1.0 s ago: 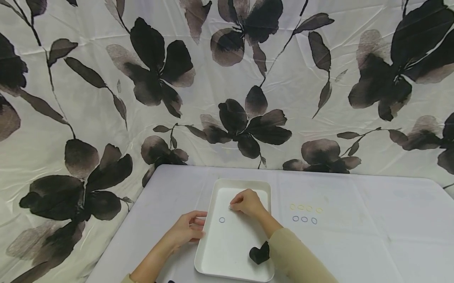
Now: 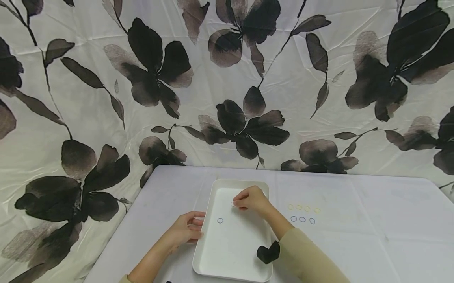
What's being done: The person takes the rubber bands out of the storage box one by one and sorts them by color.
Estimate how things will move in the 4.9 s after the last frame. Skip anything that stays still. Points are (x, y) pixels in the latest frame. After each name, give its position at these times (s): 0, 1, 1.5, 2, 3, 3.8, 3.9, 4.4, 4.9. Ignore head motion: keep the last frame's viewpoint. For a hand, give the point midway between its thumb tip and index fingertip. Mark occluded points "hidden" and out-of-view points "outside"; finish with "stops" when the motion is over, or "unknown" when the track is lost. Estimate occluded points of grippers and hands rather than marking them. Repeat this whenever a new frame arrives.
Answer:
blue rubber band: (233, 206) (251, 200) (272, 202) (294, 205) (319, 216) (320, 221) stops
right hand: (227, 202) (244, 196) (265, 198) (286, 201) (311, 215) (312, 219) (313, 218) (310, 207) (280, 196)

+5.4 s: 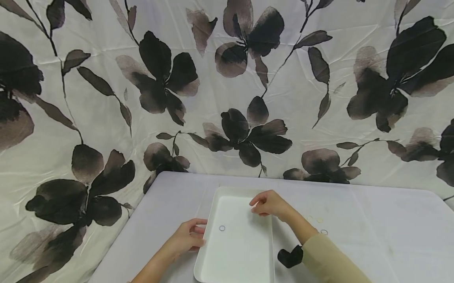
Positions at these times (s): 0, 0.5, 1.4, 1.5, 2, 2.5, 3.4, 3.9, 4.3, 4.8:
blue rubber band: (222, 228) (222, 228) (223, 228) (222, 229) (222, 231) (222, 229) (230, 223) (238, 217) (247, 215) (259, 213)
right hand: (245, 208) (221, 219) (217, 227) (217, 227) (217, 228) (217, 226) (224, 219) (233, 214) (243, 213) (253, 211)

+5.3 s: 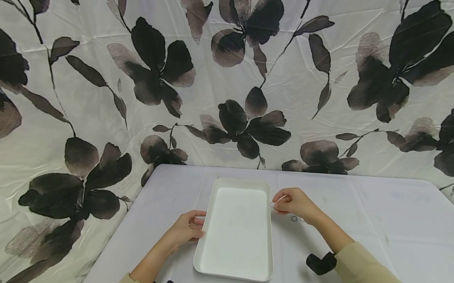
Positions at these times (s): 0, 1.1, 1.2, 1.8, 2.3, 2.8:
blue rubber band: (272, 205) (304, 208) (306, 208) (318, 212) (327, 217) (331, 222)
right hand: (266, 203) (297, 206) (299, 207) (310, 211) (320, 216) (323, 219)

